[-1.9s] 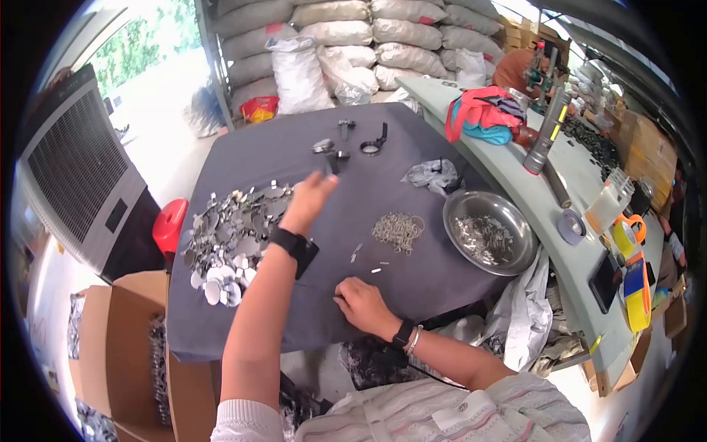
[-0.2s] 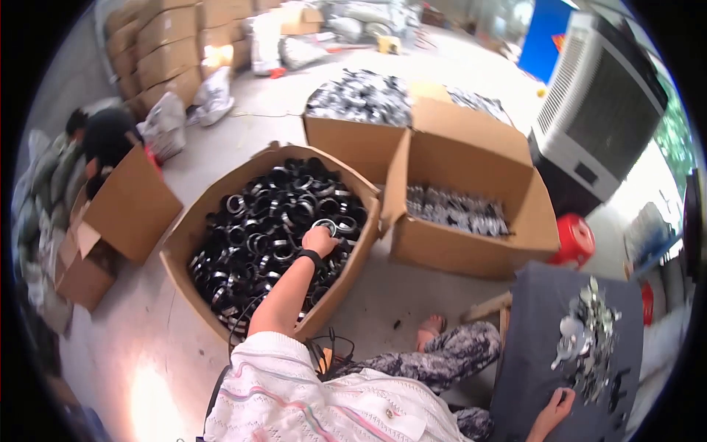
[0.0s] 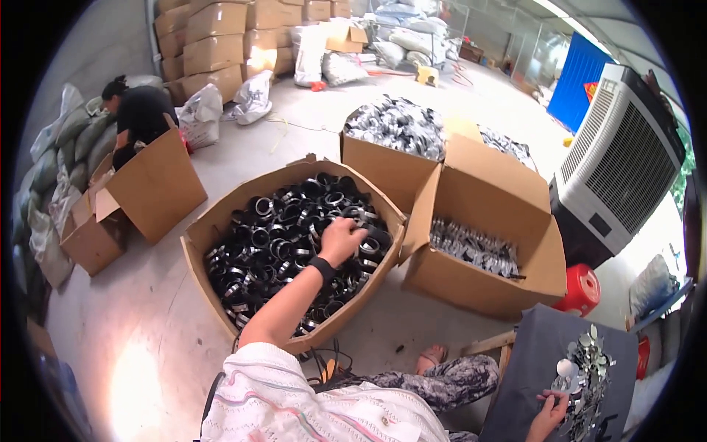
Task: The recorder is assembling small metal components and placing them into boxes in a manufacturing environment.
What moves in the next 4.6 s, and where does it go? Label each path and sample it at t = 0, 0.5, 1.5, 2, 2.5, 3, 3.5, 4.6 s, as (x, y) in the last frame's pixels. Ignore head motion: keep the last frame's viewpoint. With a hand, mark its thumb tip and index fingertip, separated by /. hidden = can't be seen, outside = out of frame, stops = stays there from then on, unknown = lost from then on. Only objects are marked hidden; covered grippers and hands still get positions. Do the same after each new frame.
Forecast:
black ring holder with handle: (365, 228) (534, 370) (542, 441) (542, 441) outside outside (541, 438) (548, 426)
round metal lid with tab: hidden hidden hidden hidden (583, 415) (571, 438) hidden hidden
left hand: (367, 233)/(358, 231) (512, 385)/(517, 371) outside outside/(541, 439) outside/(540, 441) outside/(542, 440) (532, 438)/(546, 433) (539, 434)/(550, 423)
right hand: (552, 396)/(551, 392) (524, 398)/(527, 389) outside (590, 426)/(596, 417) (580, 425)/(580, 421) outside/(578, 431) (548, 439)/(548, 439) outside

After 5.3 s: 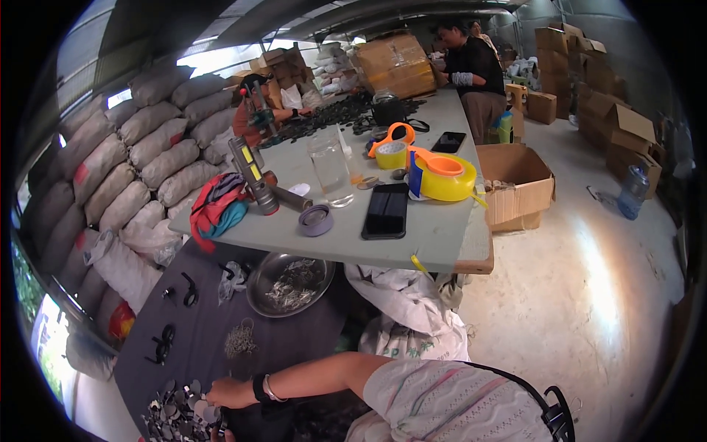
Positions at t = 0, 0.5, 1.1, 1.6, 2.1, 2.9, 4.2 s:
black ring holder with handle: (218, 429) (229, 435) (229, 417) (234, 436) (212, 432) (237, 415) (239, 415)
round metal lid with tab: hidden hidden (215, 412) (222, 429) (207, 429) (228, 413) (226, 415)
left hand: (230, 430)/(220, 426) (235, 430)/(223, 425) (241, 424)/(224, 418) outside/(223, 435) (223, 438)/(207, 433) (246, 416)/(222, 412) (237, 418)/(232, 411)
right hand: (218, 408)/(216, 403) (219, 408)/(219, 405) (221, 400)/(221, 395) (227, 392)/(228, 387) (229, 387)/(229, 383) (239, 409)/(233, 407) (241, 411)/(236, 411)

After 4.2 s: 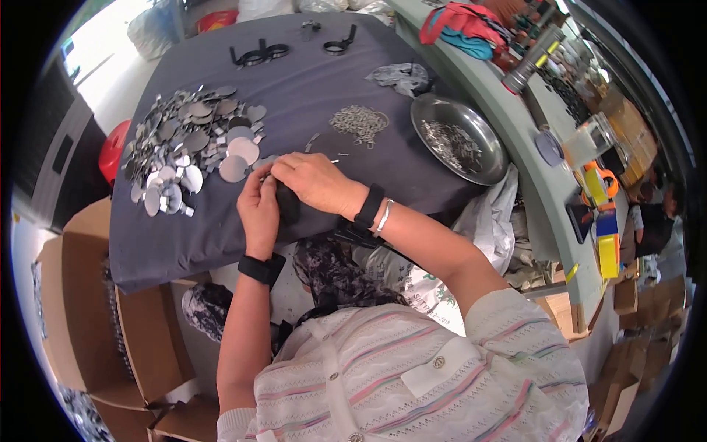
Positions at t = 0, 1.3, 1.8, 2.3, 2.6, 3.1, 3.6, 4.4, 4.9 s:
black ring holder with handle: (276, 177) (275, 166) (275, 165) (277, 165) (277, 166) (277, 165) (265, 168) (276, 169) (275, 168)
left hand: (272, 179)/(274, 167) (270, 178)/(274, 168) (267, 178)/(273, 168) (266, 178)/(273, 169) (267, 179)/(271, 169) (267, 176)/(271, 165) (253, 178)/(257, 167) (266, 176)/(272, 166) (273, 179)/(275, 166)
right hand: (288, 178)/(285, 172) (342, 150)/(340, 148) (348, 143)/(347, 141) (352, 128)/(358, 110) (357, 112)/(364, 97) (360, 139)/(358, 137) (338, 145)/(339, 141) (288, 174)/(291, 169) (283, 173)/(287, 171)

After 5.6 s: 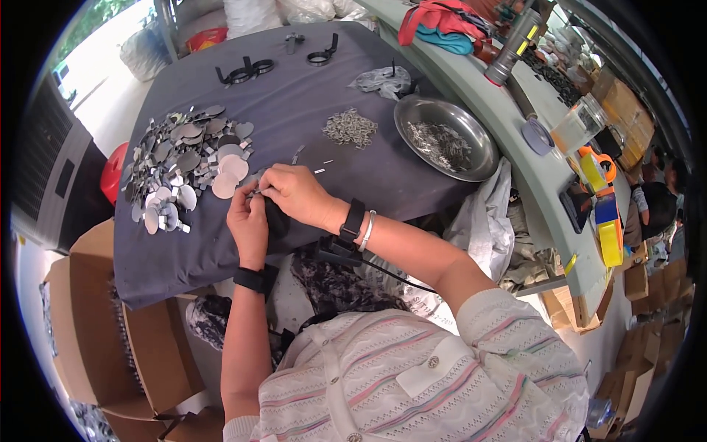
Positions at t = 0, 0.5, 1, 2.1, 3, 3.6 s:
left hand: (259, 194)/(260, 184) (258, 195)/(260, 185) (260, 193)/(261, 185) (254, 195)/(256, 185) (250, 198)/(246, 195) (245, 200)/(245, 205)
right hand: (267, 190)/(268, 186) (332, 161)/(330, 161) (328, 162)/(328, 157) (268, 183)/(269, 188) (302, 171)/(292, 173) (292, 192)/(282, 186)

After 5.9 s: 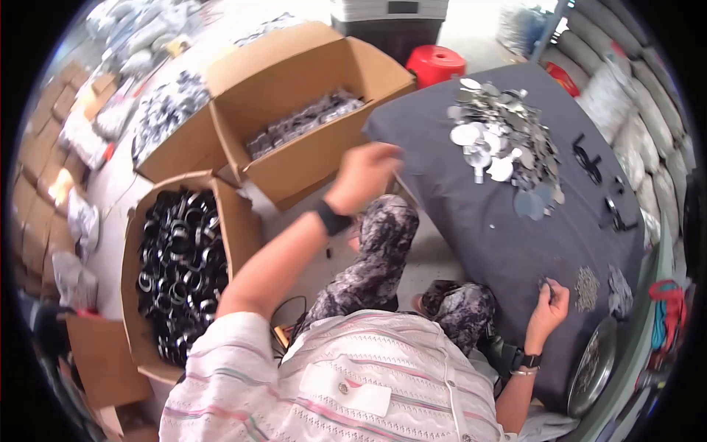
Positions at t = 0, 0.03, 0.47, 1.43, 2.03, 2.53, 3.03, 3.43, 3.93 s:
black ring holder with handle: hidden hidden (201, 242) (288, 183) (522, 218) (523, 218) (519, 223) (524, 230) (524, 219)
round metal lid with tab: hidden hidden hidden hidden hidden hidden (538, 215) (536, 241) (534, 214)
left hand: (395, 162)/(398, 151) (350, 161)/(353, 152) (201, 252)/(191, 243) (282, 189)/(271, 203) (514, 236)/(519, 213) (515, 238)/(522, 216) (517, 237)/(525, 216) (526, 241)/(531, 218) (516, 239)/(521, 199)
right hand: (545, 287)/(548, 287) (545, 285)/(547, 286) (561, 274)/(559, 274) (516, 222)/(509, 210) (512, 252)/(513, 271) (543, 215)/(542, 206) (546, 230)/(553, 226) (550, 254)/(551, 252) (540, 227)/(544, 226)

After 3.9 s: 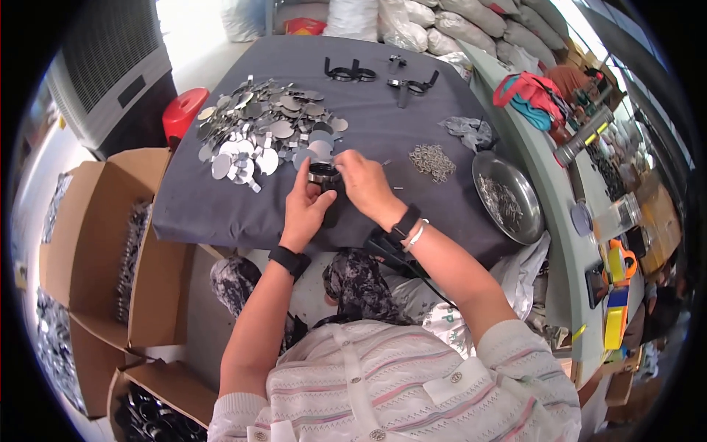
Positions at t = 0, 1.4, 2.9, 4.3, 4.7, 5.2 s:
left hand: (332, 195)/(308, 162) (318, 183)/(322, 171) (317, 184)/(321, 177) (316, 184)/(319, 177) (317, 184)/(320, 178) (320, 184)/(326, 177)
right hand: (340, 168)/(343, 163) (334, 185)/(331, 180) (426, 162)/(427, 150) (416, 160)/(413, 152) (408, 167)/(405, 166) (371, 171)/(373, 171)

